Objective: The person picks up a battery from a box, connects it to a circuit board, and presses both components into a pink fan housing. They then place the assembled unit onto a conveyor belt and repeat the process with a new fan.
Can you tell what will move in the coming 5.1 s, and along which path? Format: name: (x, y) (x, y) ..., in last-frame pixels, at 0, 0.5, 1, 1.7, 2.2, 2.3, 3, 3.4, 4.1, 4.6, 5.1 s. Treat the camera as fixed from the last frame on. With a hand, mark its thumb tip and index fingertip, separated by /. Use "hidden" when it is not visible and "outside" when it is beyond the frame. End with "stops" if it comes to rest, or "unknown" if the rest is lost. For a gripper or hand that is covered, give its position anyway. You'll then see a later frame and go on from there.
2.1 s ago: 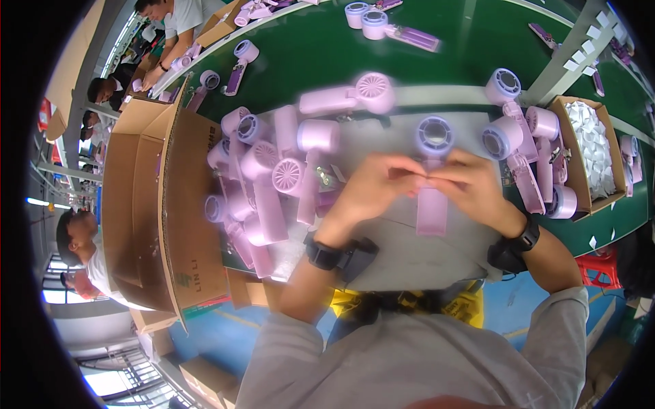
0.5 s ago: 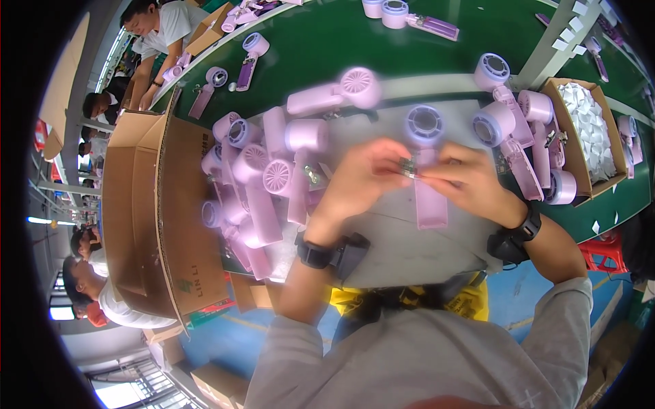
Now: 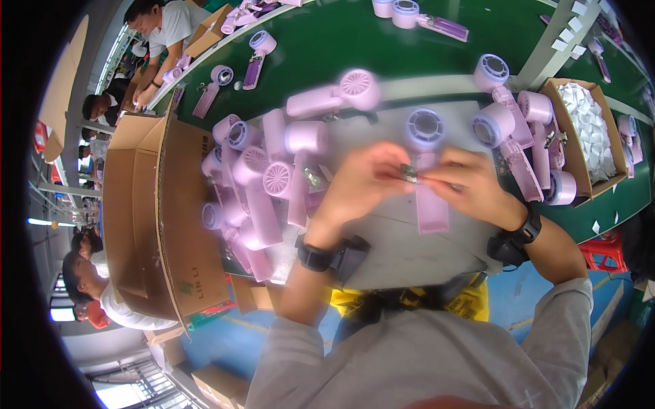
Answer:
pink fan housing: (429, 170) (429, 170) (432, 176) (437, 177) (439, 178) (438, 178) (437, 175) (437, 175) (442, 176) stops
purple battery pack: (454, 187) (454, 189) (451, 180) (452, 176) (453, 175) (452, 175) (457, 168) (458, 173) (463, 176) (465, 181) (475, 178)
small green circuit board: (408, 173) (409, 173) (416, 168) (432, 165) (439, 167) (437, 167) (431, 164) (434, 168) (445, 172) (446, 176) (446, 170)
left hand: (412, 190)/(408, 166) (412, 190)/(409, 166) (409, 183)/(423, 156) (414, 179)/(423, 160) (418, 179)/(427, 161) (418, 179)/(428, 161) (430, 183)/(427, 155) (426, 180)/(429, 155) (431, 187)/(447, 150) (433, 186)/(450, 150) (437, 186)/(452, 151)
right hand: (430, 185)/(425, 176) (431, 187)/(424, 178) (430, 184)/(428, 170) (435, 177)/(435, 150) (437, 176)/(433, 154) (437, 177)/(433, 154) (436, 170)/(438, 159) (437, 172)/(437, 160) (453, 177)/(445, 164) (453, 183)/(444, 168) (455, 174)/(457, 164)

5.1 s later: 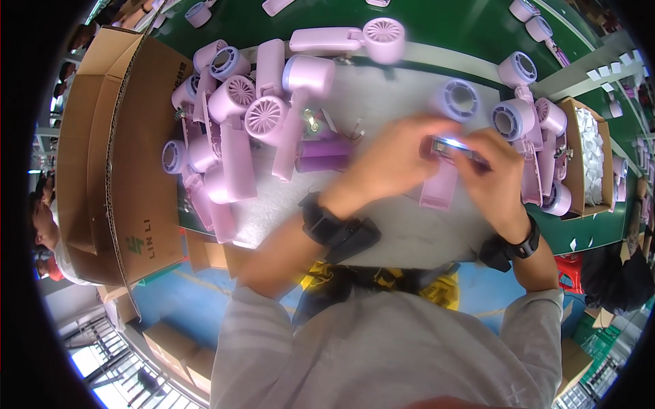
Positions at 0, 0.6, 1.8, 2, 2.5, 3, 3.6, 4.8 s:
pink fan housing: (447, 151) (448, 150) (445, 151) (432, 137) (426, 132) (427, 131) (432, 128) (432, 126)
purple battery pack: (476, 162) (477, 165) (469, 160) (465, 166) (454, 147) (454, 147) (458, 143) (465, 146)
small green circuit board: (447, 146) (443, 147) (446, 147) (435, 132) (429, 131) (427, 131) (432, 127) (432, 125)
left hand: (433, 160)/(457, 128) (435, 161)/(457, 130) (441, 138)/(454, 130) (427, 126)/(443, 117) (416, 129)/(435, 123) (418, 141)/(438, 124) (426, 136)/(440, 117) (426, 136)/(441, 117)
right hand: (456, 153)/(461, 143) (454, 152)/(459, 142) (448, 167)/(452, 144) (447, 176)/(444, 133) (470, 145)/(472, 127) (469, 164)/(473, 158) (475, 156)/(476, 149) (485, 158)/(488, 127)

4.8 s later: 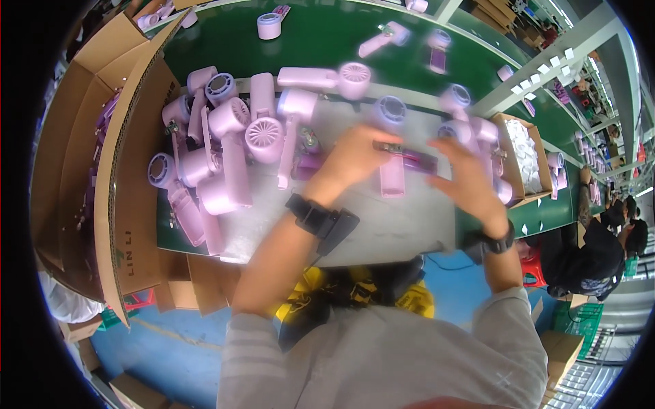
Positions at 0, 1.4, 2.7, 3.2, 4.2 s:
pink fan housing: (391, 149) (398, 155) (400, 156) (395, 152) (413, 49)
purple battery pack: (420, 163) (416, 183) (401, 179) (396, 176) (409, 58)
left hand: (386, 158)/(398, 141) (396, 156)/(404, 144) (399, 157)/(409, 145) (395, 179)/(405, 149) (385, 156)/(391, 123)
right hand: (438, 170)/(437, 144) (426, 209)/(414, 159) (408, 203)/(405, 169) (398, 203)/(397, 149) (397, 165)/(390, 134)

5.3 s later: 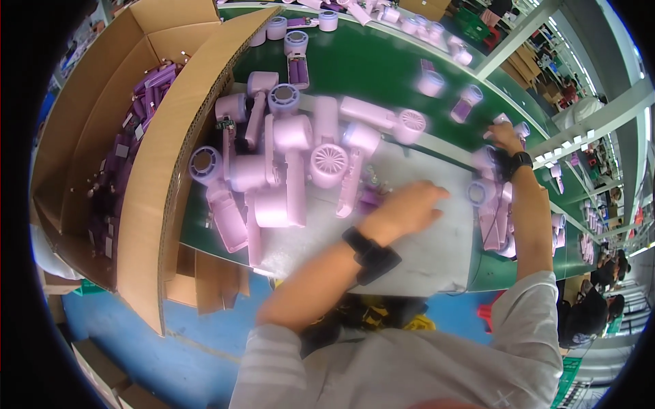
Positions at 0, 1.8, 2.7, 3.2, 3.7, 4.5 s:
pink fan housing: (497, 126) (436, 205) (444, 197) stops
purple battery pack: hidden (491, 134) (434, 213) (429, 215) (428, 221) (438, 204)
right hand: (487, 125)/(488, 128) (482, 148)/(491, 129) (418, 207)/(431, 202) (416, 210)/(429, 203) (418, 217)/(426, 208) (424, 204)/(430, 191)

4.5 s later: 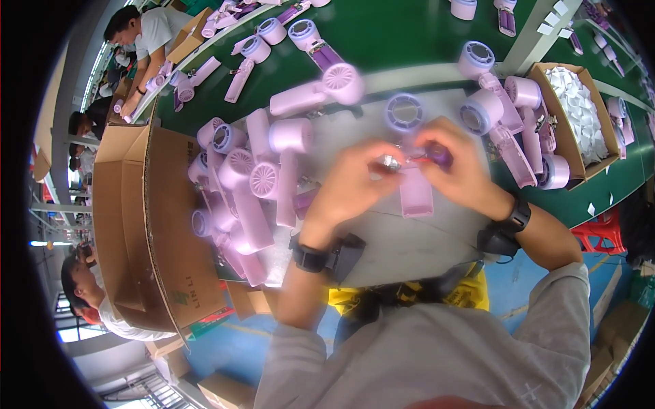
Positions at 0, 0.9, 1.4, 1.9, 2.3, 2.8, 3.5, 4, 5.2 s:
purple battery pack: (438, 155) (445, 158) (439, 172) (441, 164) (441, 164) (441, 167) (441, 173) (444, 171) (440, 160)
small green circuit board: (390, 162) hidden hidden (393, 159) (397, 160) (396, 163) (397, 160) (403, 159) (417, 151)
left hand: (398, 175)/(398, 161) (402, 158)/(403, 156) (400, 159)/(401, 160) (400, 172)/(403, 152) (399, 174)/(403, 153) (400, 175)/(401, 159) (400, 174)/(395, 152) (396, 174)/(407, 147) (402, 166)/(407, 149)
right hand: (421, 162)/(419, 144) (422, 155)/(418, 145) (417, 176)/(417, 167) (417, 168)/(420, 160) (417, 169)/(421, 163) (418, 170)/(423, 163) (417, 176)/(421, 168) (418, 177)/(419, 165) (423, 164)/(418, 139)

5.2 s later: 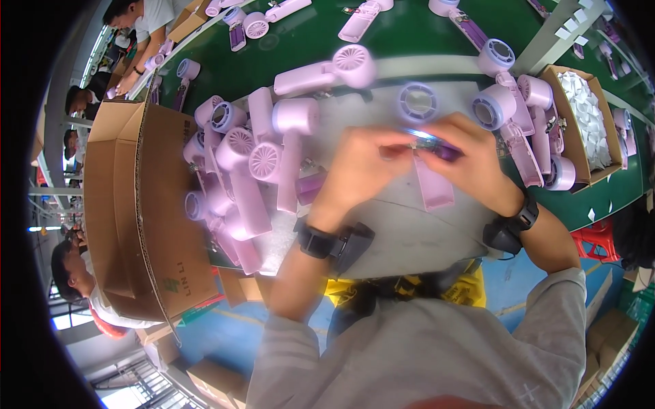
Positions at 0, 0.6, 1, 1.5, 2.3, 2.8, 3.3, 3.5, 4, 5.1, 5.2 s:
pink fan housing: (428, 153) (427, 154) (425, 153) (423, 152) (425, 153) (422, 154) (424, 152) (423, 150) (423, 153) (419, 143) (420, 144)
purple battery pack: (445, 151) (446, 152) (451, 141) (455, 141) (457, 149) (457, 152) (456, 153) (455, 153) (451, 149) (455, 159) (457, 158)
left hand: (405, 155)/(412, 138) (409, 158)/(415, 139) (416, 152)/(416, 127) (413, 151)/(415, 129) (418, 158)/(421, 130) (418, 159)/(419, 130) (418, 159)/(421, 131) (412, 150)/(418, 128) (413, 148)/(431, 140) (418, 150)/(429, 127) (419, 149)/(430, 127)
right hand: (427, 153)/(424, 128) (429, 155)/(423, 130) (429, 144)/(428, 128) (434, 142)/(435, 133) (438, 152)/(438, 143) (437, 147)/(437, 137) (437, 147)/(435, 135) (437, 148)/(436, 135) (433, 154)/(439, 140) (468, 166)/(471, 156) (469, 169)/(471, 157)

